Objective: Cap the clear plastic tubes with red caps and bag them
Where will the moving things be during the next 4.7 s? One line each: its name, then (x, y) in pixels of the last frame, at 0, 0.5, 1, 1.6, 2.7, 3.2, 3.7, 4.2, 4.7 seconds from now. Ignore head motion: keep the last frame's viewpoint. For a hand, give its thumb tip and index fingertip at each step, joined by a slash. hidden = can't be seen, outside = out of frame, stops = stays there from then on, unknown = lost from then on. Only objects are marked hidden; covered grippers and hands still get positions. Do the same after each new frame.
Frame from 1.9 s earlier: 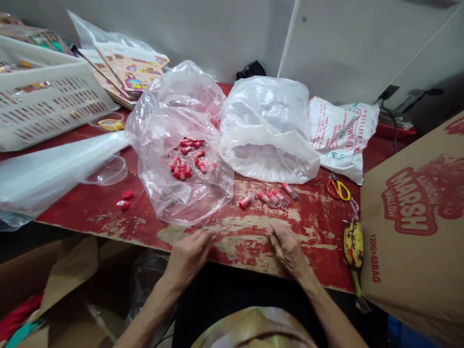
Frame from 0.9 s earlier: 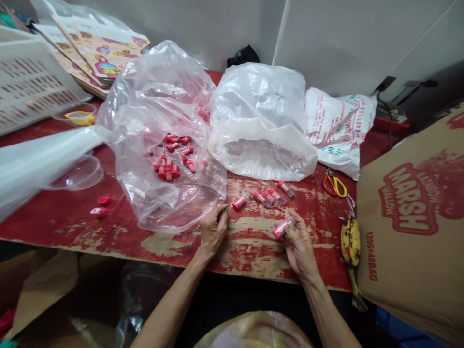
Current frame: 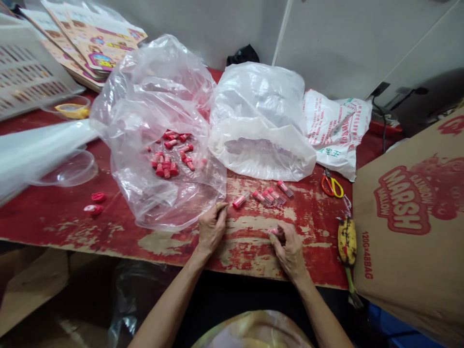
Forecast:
clear tube with red cap: (276, 231) (275, 231) (276, 232) (271, 231) (275, 231) (269, 232) (271, 229) (265, 228) (273, 231)

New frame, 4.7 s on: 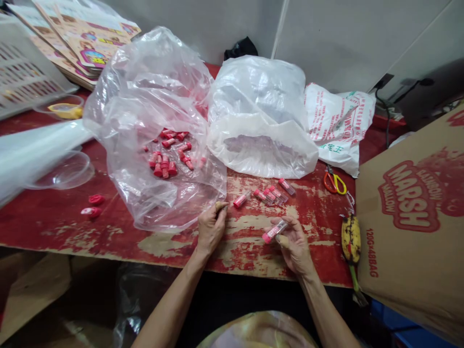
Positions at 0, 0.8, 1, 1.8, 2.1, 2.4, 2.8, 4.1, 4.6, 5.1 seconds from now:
clear tube with red cap: (275, 231) (271, 229) (267, 232) (283, 227) (279, 228) (282, 229) (298, 221) (318, 213) stops
clear tube with red cap: (287, 187) (287, 187) (287, 187) (287, 187) (287, 187) (287, 187) (287, 187) (271, 231) (268, 229) (271, 227)
right hand: (279, 235)/(283, 221) (273, 237)/(267, 224) (272, 232)/(271, 217) (287, 225)/(290, 216) (279, 231)/(278, 220) (278, 231)/(279, 220) (293, 219)/(302, 203) (275, 229)/(271, 219) (273, 231)/(268, 219) (274, 223)/(274, 211)

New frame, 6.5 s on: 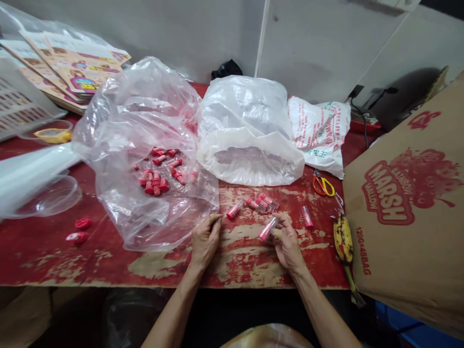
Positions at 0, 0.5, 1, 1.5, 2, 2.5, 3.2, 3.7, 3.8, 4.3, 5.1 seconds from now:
clear tube with red cap: (268, 229) (271, 232) (271, 231) (281, 225) (290, 219) (299, 214) stops
clear tube with red cap: (269, 201) (269, 201) (269, 201) (269, 201) (273, 199) (267, 211) (254, 239) (261, 232) (260, 232) (263, 227) (254, 238)
right hand: (271, 228)/(272, 217) (275, 233)/(276, 220) (273, 234)/(269, 216) (288, 209)/(288, 198) (282, 207)/(275, 198) (258, 234)/(254, 225) (259, 237)/(255, 229) (258, 236)/(256, 228) (258, 237)/(256, 229) (265, 228)/(269, 215) (259, 243)/(253, 233)

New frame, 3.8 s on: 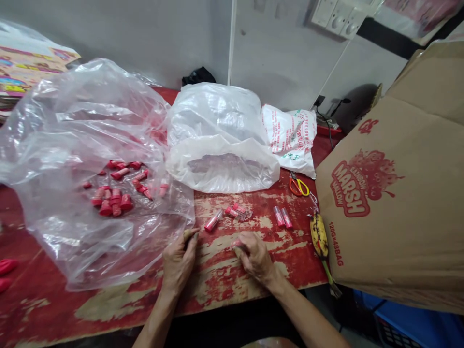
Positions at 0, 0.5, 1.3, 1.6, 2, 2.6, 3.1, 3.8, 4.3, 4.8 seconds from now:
clear tube with red cap: (238, 245) (243, 238) (235, 252) (237, 251) (235, 251) (250, 232) (261, 218) stops
clear tube with red cap: (240, 209) (240, 209) (240, 209) (240, 209) (240, 209) (240, 209) (251, 235) (237, 245) (237, 249) (236, 249)
right hand: (239, 249)/(236, 241) (246, 238)/(249, 224) (241, 256)/(233, 246) (238, 256)/(234, 245) (240, 253)/(234, 241) (253, 216)/(248, 207) (260, 230)/(255, 221) (239, 250)/(232, 236) (245, 247)/(247, 233) (242, 254)/(234, 242)

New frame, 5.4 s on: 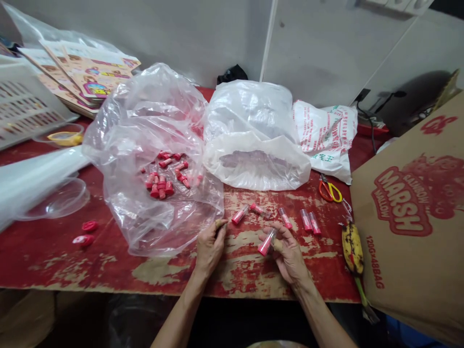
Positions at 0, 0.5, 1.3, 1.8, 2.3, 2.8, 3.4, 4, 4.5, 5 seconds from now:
clear tube with red cap: (268, 242) (259, 243) (271, 237) (264, 243) hidden hidden (299, 216) stops
clear tube with red cap: (257, 210) (257, 210) (257, 210) (257, 210) (257, 210) (257, 210) (265, 218) (263, 236) (265, 234) (268, 233)
right hand: (272, 238)/(274, 226) (262, 249)/(257, 237) (269, 241)/(275, 225) (268, 246)/(262, 235) (269, 245)/(262, 230) (279, 217)/(276, 206) (274, 221)/(268, 217) (265, 237)/(260, 224) (268, 237)/(265, 222) (267, 238)/(265, 222)

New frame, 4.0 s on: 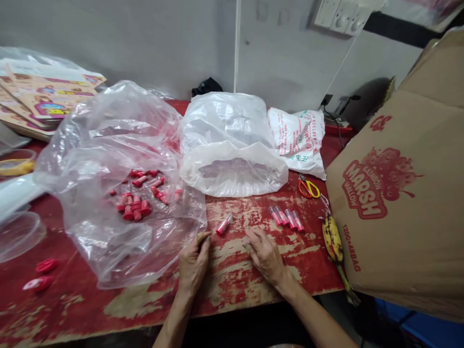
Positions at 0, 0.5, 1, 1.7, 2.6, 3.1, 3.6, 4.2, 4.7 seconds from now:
clear tube with red cap: (248, 242) (249, 239) (253, 238) (255, 244) (249, 238) (251, 236) (256, 239) (254, 237) (271, 224)
right hand: (251, 242)/(244, 230) (254, 242)/(249, 227) (253, 243)/(249, 226) (260, 238)/(259, 226) (255, 244)/(247, 231) (255, 242)/(246, 225) (260, 237)/(257, 222) (254, 241)/(250, 227) (264, 216)/(262, 206)

